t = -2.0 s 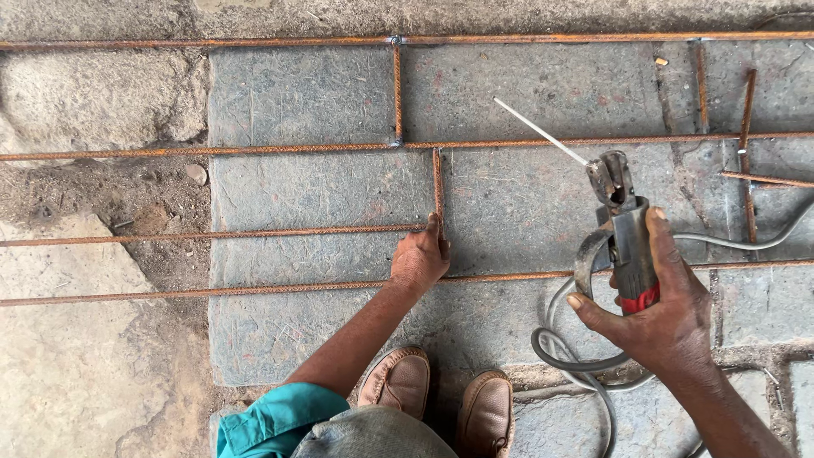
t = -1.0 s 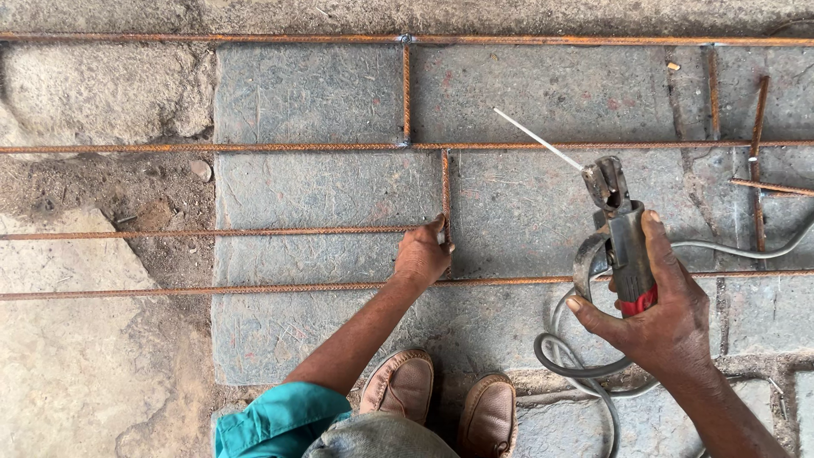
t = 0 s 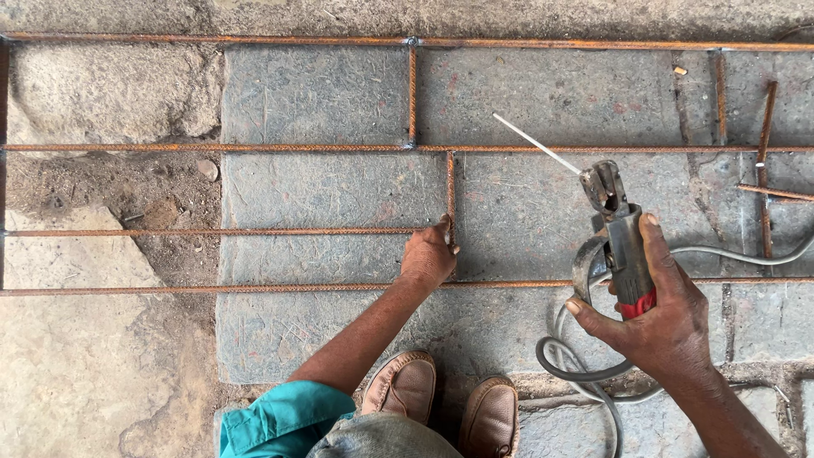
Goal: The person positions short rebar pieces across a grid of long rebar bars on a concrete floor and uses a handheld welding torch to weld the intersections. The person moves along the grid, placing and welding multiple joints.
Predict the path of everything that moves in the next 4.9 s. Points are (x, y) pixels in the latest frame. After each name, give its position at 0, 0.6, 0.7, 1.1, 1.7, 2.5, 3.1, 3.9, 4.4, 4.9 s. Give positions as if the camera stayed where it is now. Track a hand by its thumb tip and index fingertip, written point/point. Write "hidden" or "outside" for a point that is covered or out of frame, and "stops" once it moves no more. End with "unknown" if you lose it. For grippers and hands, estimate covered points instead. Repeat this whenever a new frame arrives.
welding electrode holder with rod: (625, 244) (623, 248) (618, 250) (589, 258) (573, 257) (569, 256) (568, 255) (569, 252) (568, 251) (634, 249)
right hand: (571, 309)/(647, 216) (572, 312)/(645, 222) (565, 314)/(637, 223) (552, 325)/(607, 230) (542, 326)/(589, 229) (543, 329)/(586, 231) (538, 327)/(583, 225) (541, 322)/(587, 222) (544, 323)/(585, 220) (582, 312)/(657, 225)

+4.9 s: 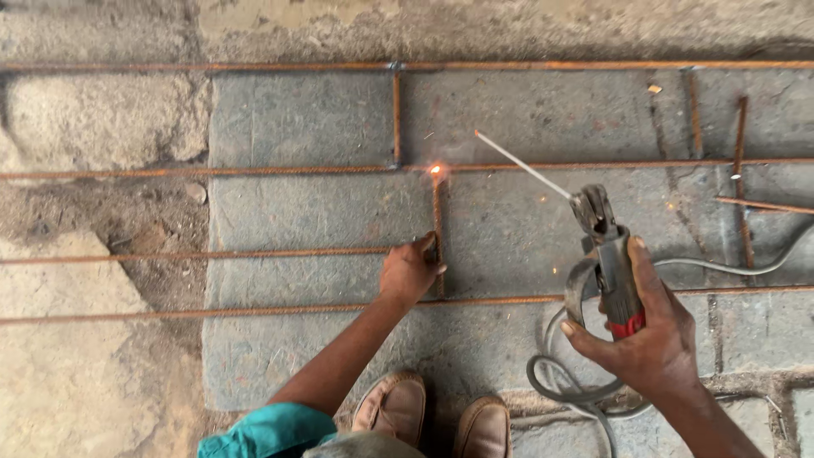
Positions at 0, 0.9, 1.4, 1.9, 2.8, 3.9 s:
welding electrode holder with rod: (613, 265) (639, 273) (699, 372) outside (598, 450) (594, 446)
left hand: (441, 267)/(432, 233) (427, 261)/(434, 264) (425, 262)/(440, 261) (410, 290)/(438, 263) (401, 299)/(436, 246) (415, 300)/(434, 239)
right hand: (566, 328)/(634, 241) (588, 337)/(666, 250) (636, 414)/(733, 353) outside outside/(610, 429) outside/(610, 429)

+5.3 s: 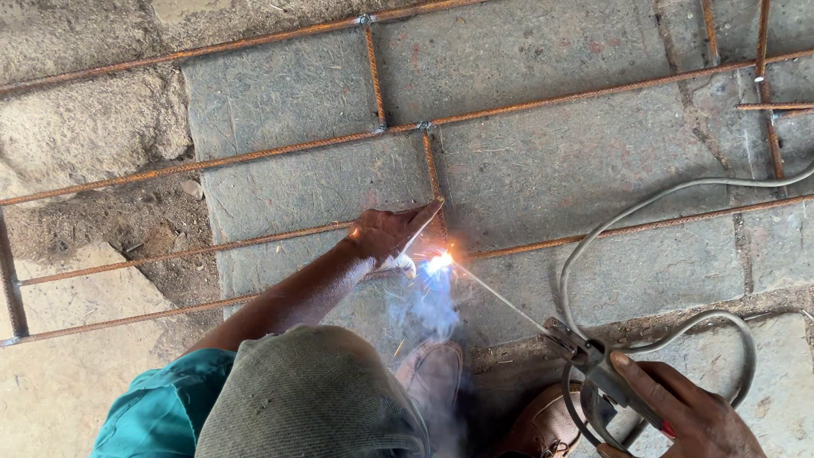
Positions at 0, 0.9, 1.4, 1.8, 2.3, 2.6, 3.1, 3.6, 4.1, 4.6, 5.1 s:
welding electrode holder with rod: (608, 375) (604, 374) (599, 374) (629, 363) outside (726, 342) (772, 357) hidden hidden hidden outside
short rusty rebar piece: (435, 191) (434, 190) (435, 190) (432, 189) (415, 173) stops
gray welding cable: (565, 277) (565, 277) (565, 277) (565, 277) (565, 277) (598, 298) (755, 341) outside outside outside outside
left hand: (411, 255)/(439, 197) (412, 284)/(436, 197) (413, 283)/(434, 199) (416, 270)/(426, 200) (574, 286)/(581, 248) (572, 273)/(579, 229) (678, 315)/(674, 296) outside outside (749, 193)/(751, 176) outside
right hand: (614, 439)/(617, 353) (615, 444)/(615, 356) (607, 440)/(610, 356) (609, 425)/(654, 329) outside (753, 340)/(737, 304) outside/(802, 326) outside outside outside outside

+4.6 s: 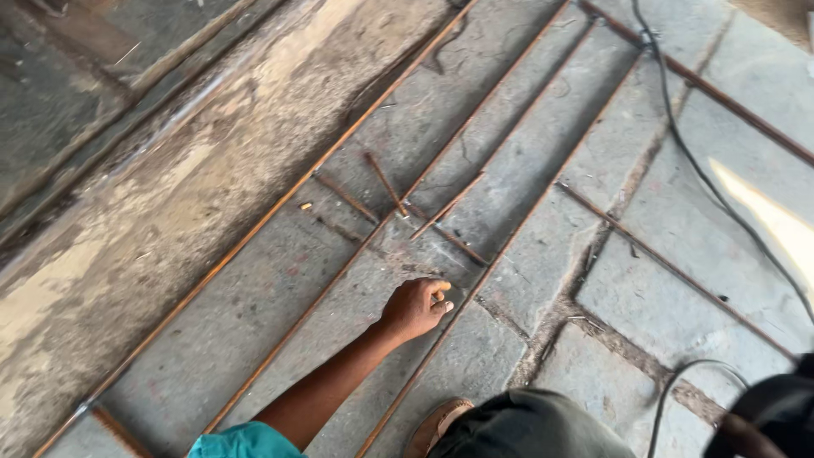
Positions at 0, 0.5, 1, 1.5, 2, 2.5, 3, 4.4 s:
welding electrode holder with rod: hidden (609, 246) (605, 259) (601, 253) (585, 235) (589, 235) (576, 230) (412, 214)
short rusty rebar piece: (387, 183) (387, 183) (387, 183) (390, 175) (353, 200) stops
left hand: (453, 305)/(449, 286) (389, 184)/(382, 176) (370, 199)/(361, 203) (373, 194)/(381, 182) (344, 222)/(358, 203) (340, 216)/(351, 199) (346, 217)/(355, 205) (349, 223)/(347, 211)
right hand: (723, 365)/(758, 356) (586, 268)/(604, 238) (600, 282)/(609, 260) (593, 273)/(608, 245) (580, 258)/(599, 227) (582, 260)/(596, 230) (570, 251)/(586, 215) (403, 251)/(410, 183)

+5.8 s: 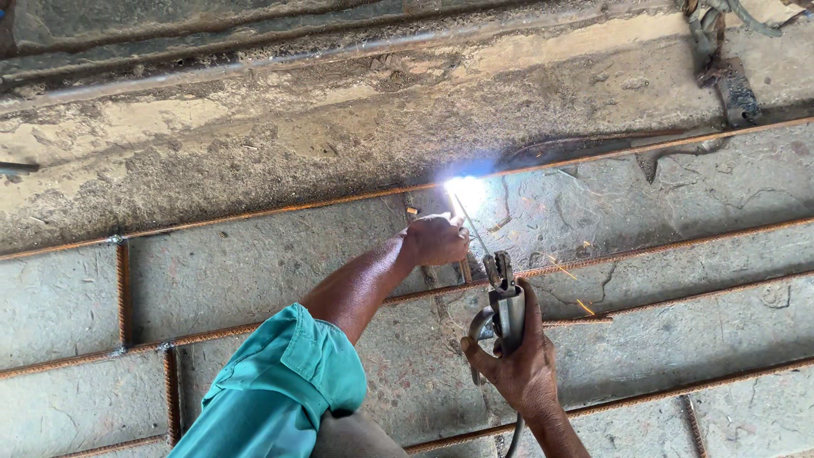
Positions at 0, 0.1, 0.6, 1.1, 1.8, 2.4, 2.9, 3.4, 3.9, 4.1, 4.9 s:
welding electrode holder with rod: (507, 309) (507, 309) (504, 309) (501, 309) (500, 306) (664, 439) (626, 443) outside outside outside (550, 446)
left hand: (450, 249)/(446, 238) (453, 244)/(451, 233) (451, 248)/(452, 238) (447, 251)/(449, 245) (450, 244)/(453, 239) (439, 251)/(458, 244) (446, 265)/(463, 263) (450, 258)/(461, 260) (456, 235)/(455, 239) (453, 227)/(450, 229) (443, 263)/(459, 259)
right hand: (464, 343)/(524, 280) (463, 343)/(524, 279) (462, 342)/(522, 279) (462, 341)/(518, 274) (461, 339)/(519, 274) (596, 451)/(659, 417) outside/(626, 414) outside/(612, 447) outside/(595, 438) outside/(590, 425) outside/(575, 419)

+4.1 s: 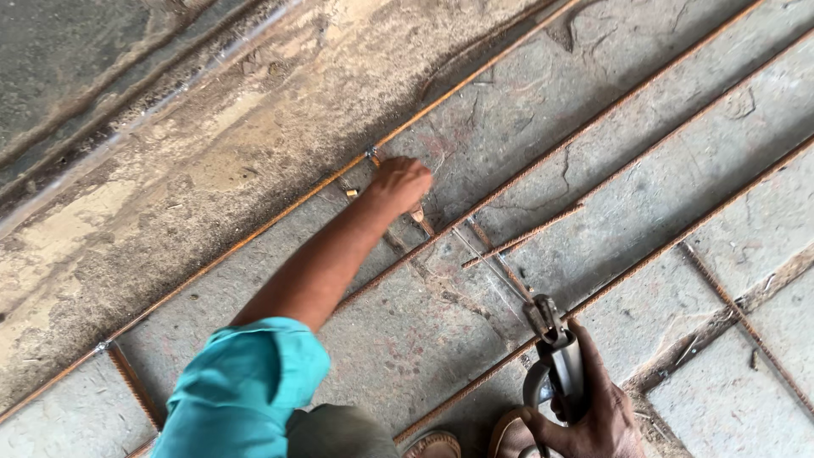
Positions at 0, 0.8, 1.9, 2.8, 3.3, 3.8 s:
welding electrode holder with rod: (562, 363) (561, 350) (531, 359) (526, 362) stops
left hand: (404, 187)/(401, 190) (407, 226)/(419, 216) (395, 219)/(418, 207) (413, 209)/(412, 206) (406, 214)/(416, 204) (403, 212)/(418, 206)
right hand: (524, 402)/(586, 316) (531, 392)/(578, 315) (506, 407)/(549, 314) (501, 410)/(545, 316) stops

